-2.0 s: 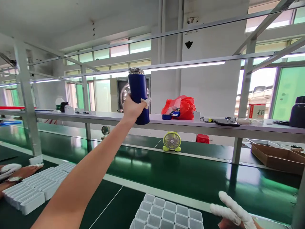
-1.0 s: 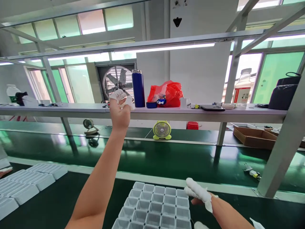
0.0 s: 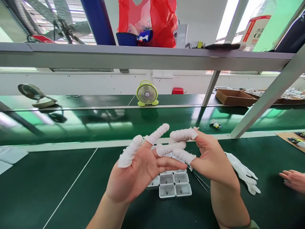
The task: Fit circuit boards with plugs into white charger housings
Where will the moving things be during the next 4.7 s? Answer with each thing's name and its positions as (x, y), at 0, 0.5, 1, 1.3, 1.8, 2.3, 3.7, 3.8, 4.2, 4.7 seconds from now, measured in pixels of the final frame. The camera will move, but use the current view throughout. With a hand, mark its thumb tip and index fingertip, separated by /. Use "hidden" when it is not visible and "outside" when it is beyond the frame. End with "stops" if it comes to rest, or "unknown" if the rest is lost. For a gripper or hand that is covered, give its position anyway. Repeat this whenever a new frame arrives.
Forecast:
left hand: (144, 132)/(172, 127) (149, 147)/(173, 136) (158, 143)/(179, 135) (160, 147)/(187, 138) (154, 155)/(184, 135) (142, 177)/(175, 132) (189, 193)/(182, 191) (190, 194)/(183, 190) (192, 192)/(186, 191) (191, 199)/(183, 204)
right hand: (177, 149)/(171, 140) (163, 162)/(160, 162) (180, 157)/(175, 154) (170, 162)/(164, 162) (171, 163)/(166, 162) (169, 167)/(165, 158) (176, 196)/(175, 177) (174, 194)/(173, 176) (189, 209)/(172, 174) outside/(182, 183)

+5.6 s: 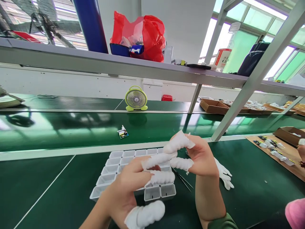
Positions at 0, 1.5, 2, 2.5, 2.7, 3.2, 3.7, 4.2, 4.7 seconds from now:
white charger housing: hidden hidden (169, 210) (175, 213) (179, 226) (181, 226) (180, 218) (178, 216) (166, 205)
circuit board with white plug: (236, 129) (236, 129) (236, 129) (197, 133) (199, 132) (178, 141) (179, 146) (175, 149) (185, 148)
right hand: (168, 163)/(167, 156) (193, 133)/(194, 129) (225, 121)/(224, 117) (194, 131)/(196, 130) (198, 130)/(199, 130) (191, 139)/(191, 138) (180, 148)/(180, 144) (174, 147)/(176, 146) (190, 148)/(184, 149)

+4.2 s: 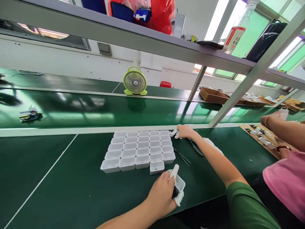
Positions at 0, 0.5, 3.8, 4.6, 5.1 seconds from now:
white charger housing: (178, 183) (171, 173) (165, 164) (174, 187) (175, 181)
circuit board with white plug: (175, 133) (187, 130) (178, 163) (180, 185) (178, 180)
left hand: (176, 191)/(176, 180) (175, 185)/(171, 162) (169, 173)/(168, 149) (173, 191)/(169, 193) (169, 190)/(166, 199)
right hand: (174, 130)/(176, 130) (193, 129)/(186, 131) (183, 174)/(172, 155) (176, 193)/(174, 190) (177, 189)/(177, 175)

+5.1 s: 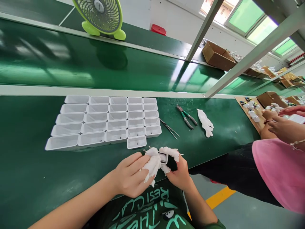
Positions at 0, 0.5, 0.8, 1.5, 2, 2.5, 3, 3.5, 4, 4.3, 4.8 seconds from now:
white charger housing: (160, 158) (159, 157) (156, 158) (158, 158) (155, 169) hidden (167, 78) (149, 62) stops
circuit board with white plug: (163, 158) (159, 153) (156, 153) (157, 153) (151, 155) hidden (171, 69) (147, 43) stops
left hand: (150, 170)/(147, 178) (151, 161)/(154, 166) (153, 155)/(158, 150) (141, 148)/(150, 148) (145, 158)/(152, 144) (145, 174)/(152, 150) (153, 170)/(161, 158) (148, 158)/(154, 146) (127, 130)/(142, 135) (116, 120)/(145, 122) (112, 120)/(144, 114)
right hand: (162, 163)/(162, 151) (160, 161)/(161, 150) (158, 162)/(156, 154) (170, 163)/(173, 152) (175, 162)/(171, 149) (165, 170)/(159, 154) (171, 81)/(176, 76) (168, 99)/(176, 82) (155, 146)/(149, 144) (160, 129)/(152, 119) (153, 128)/(148, 124)

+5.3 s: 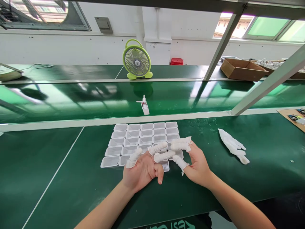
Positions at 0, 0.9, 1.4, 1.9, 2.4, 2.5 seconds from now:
right hand: (176, 156)/(170, 151) (174, 158)/(169, 153) (176, 156)/(171, 151) (173, 158)/(167, 152) (170, 162)/(166, 153) (170, 162)/(166, 153)

